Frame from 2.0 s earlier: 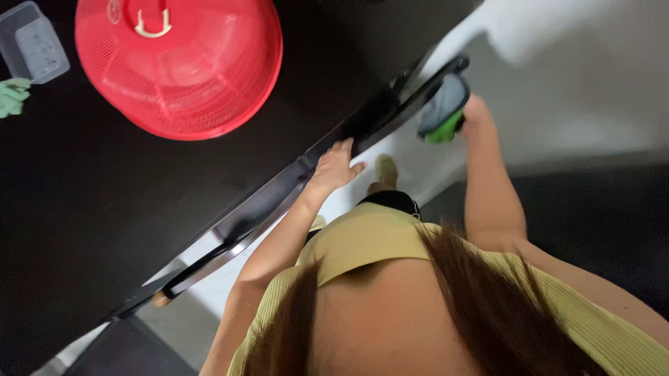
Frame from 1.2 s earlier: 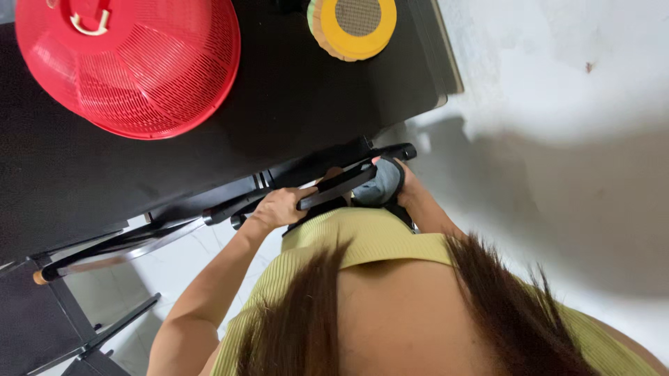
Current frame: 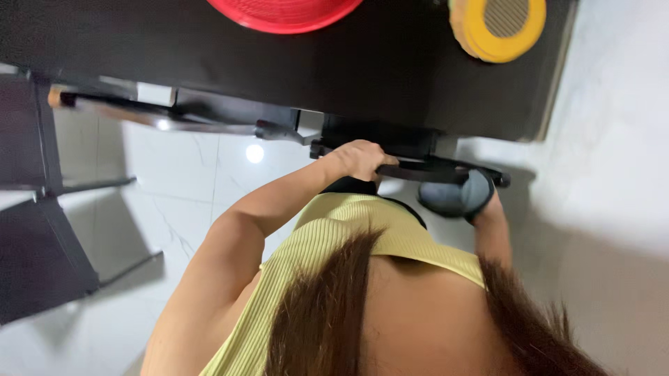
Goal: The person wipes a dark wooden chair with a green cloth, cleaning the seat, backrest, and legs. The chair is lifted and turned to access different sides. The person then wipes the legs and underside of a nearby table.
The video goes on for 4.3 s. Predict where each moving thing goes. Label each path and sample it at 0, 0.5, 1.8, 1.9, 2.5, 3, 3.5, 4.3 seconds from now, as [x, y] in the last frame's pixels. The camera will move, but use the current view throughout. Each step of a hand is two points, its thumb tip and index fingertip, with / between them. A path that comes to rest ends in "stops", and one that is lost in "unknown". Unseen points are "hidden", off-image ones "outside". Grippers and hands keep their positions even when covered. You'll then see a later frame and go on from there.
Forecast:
green and grey cloth: [456, 196] [302, 153] [259, 159] [266, 161] [241, 157] [20, 254] [19, 298] outside
dark wooden chair: [402, 165] [337, 162] stops
dark wooden chair with orange tip: [183, 115] [183, 115] [206, 122] [212, 121] [197, 120] [83, 196] stops
dark wooden chair: [37, 259] [37, 259] [37, 259] [37, 259] [37, 259] [37, 259] [21, 258] [38, 265]
left hand: [374, 179]/[395, 162] [188, 114]/[166, 98] [165, 113]/[175, 112] [168, 113]/[176, 111] [124, 135]/[140, 132] outside outside outside
right hand: [471, 176]/[459, 172] [288, 153]/[280, 129] [232, 151]/[239, 130] [238, 151]/[246, 129] [218, 148]/[219, 115] [6, 254]/[1, 227] [4, 297]/[1, 275] outside

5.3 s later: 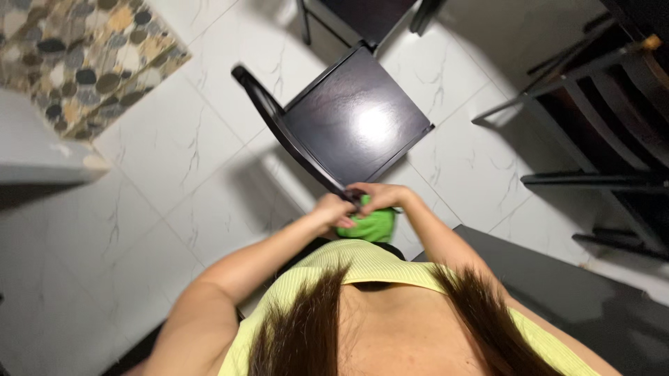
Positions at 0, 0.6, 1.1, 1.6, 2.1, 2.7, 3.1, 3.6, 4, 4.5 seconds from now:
green and grey cloth: [370, 222] [429, 218] [418, 206] [464, 200] [472, 190] [540, 104] [572, 80] [589, 67] [626, 36] outside
dark wooden chair: [350, 123] [373, 132] [375, 127] [394, 126] [420, 103] [475, 49] [481, 44] [503, 35] [518, 24] [531, 14]
left hand: [356, 206]/[353, 209] [316, 144]/[308, 141] [326, 141]/[321, 146] [357, 138]/[351, 145] [378, 105]/[369, 110] [440, 34]/[434, 44] [468, 12]/[456, 23] outside outside outside
right hand: [363, 218]/[347, 187] [413, 197]/[400, 189] [375, 188]/[383, 195] [406, 184]/[417, 193] [420, 160]/[428, 171] [489, 78]/[493, 94] [517, 57]/[520, 75] [539, 40]/[543, 57] [579, 6]/[582, 26] outside

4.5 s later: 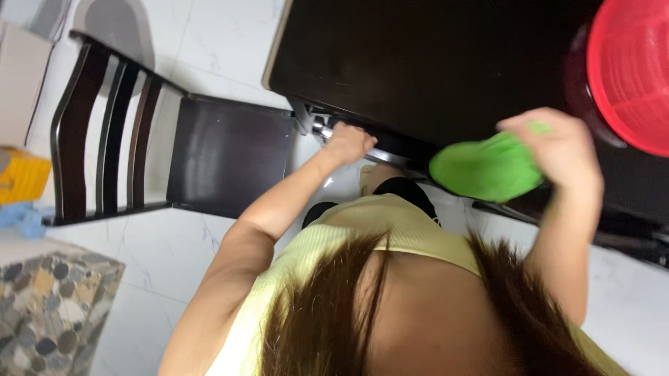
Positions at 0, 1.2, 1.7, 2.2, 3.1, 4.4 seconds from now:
green and grey cloth: [489, 167] [88, 226] [69, 183] [85, 74] [174, 59] outside
dark wooden chair: [389, 149] [329, 143] stops
dark wooden chair: [225, 157] [233, 138] [252, 163] [240, 161] [237, 169] [237, 169]
left hand: [371, 143]/[367, 147] [46, 249]/[29, 234] [64, 209]/[67, 192] [27, 180]/[48, 169] outside outside
right hand: [507, 127]/[507, 130] [95, 204]/[90, 194] [57, 168]/[57, 161] [71, 42]/[83, 46] [191, 75]/[195, 71] [295, 9]/[297, 13]

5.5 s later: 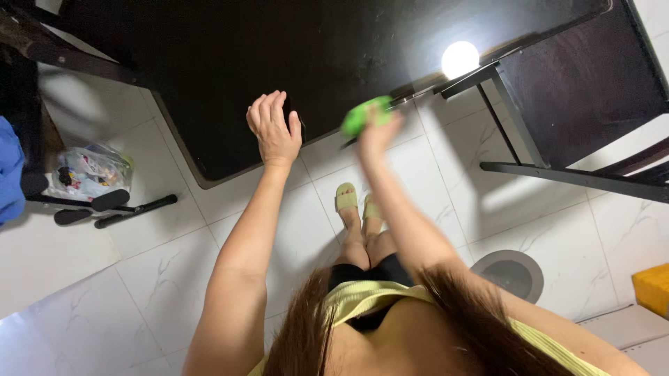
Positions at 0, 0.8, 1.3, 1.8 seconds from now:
green and grey cloth: [366, 116] [310, 144] [242, 177] [211, 192]
left hand: [294, 112]/[283, 92] [259, 116]/[250, 96] [197, 142]/[172, 123] [191, 142]/[173, 122]
right hand: [374, 102]/[386, 107] [316, 130]/[327, 132] [253, 159]/[271, 162] [222, 182]/[236, 176]

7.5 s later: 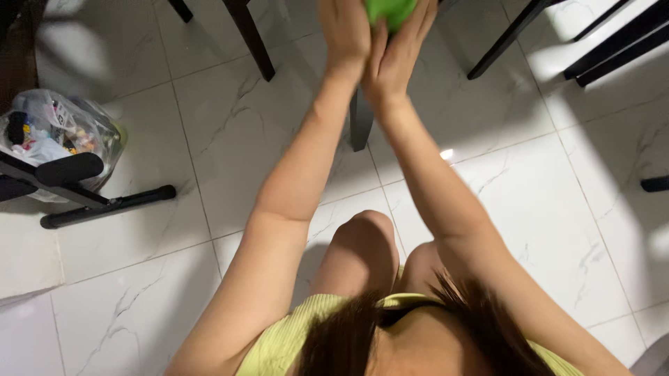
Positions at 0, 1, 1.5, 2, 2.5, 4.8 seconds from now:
green and grey cloth: [389, 10] [364, 115] [369, 107] [356, 99] [359, 146] outside
left hand: outside [376, 113]/[348, 93] [383, 111]/[360, 82] [375, 117]/[348, 89] [365, 135]/[357, 125] outside
right hand: [379, 45]/[411, 15] [371, 121]/[373, 115] [394, 95]/[385, 83] [387, 88]/[383, 75] [370, 133]/[360, 129] outside

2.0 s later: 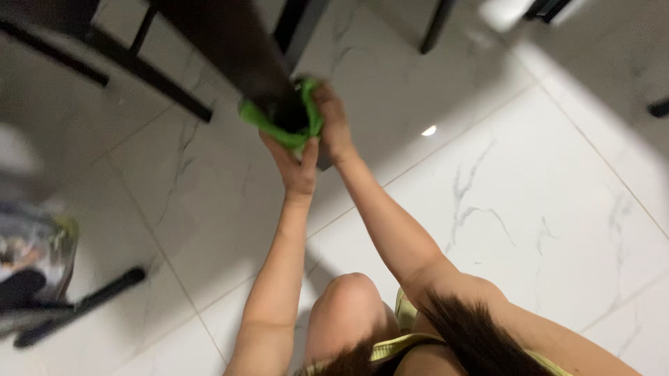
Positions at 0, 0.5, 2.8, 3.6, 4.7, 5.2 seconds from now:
green and grey cloth: [287, 125] [322, 166] outside outside outside outside
left hand: [311, 144]/[272, 119] [322, 156]/[312, 145] outside outside outside outside
right hand: [322, 100]/[315, 86] [331, 146]/[320, 145] unknown

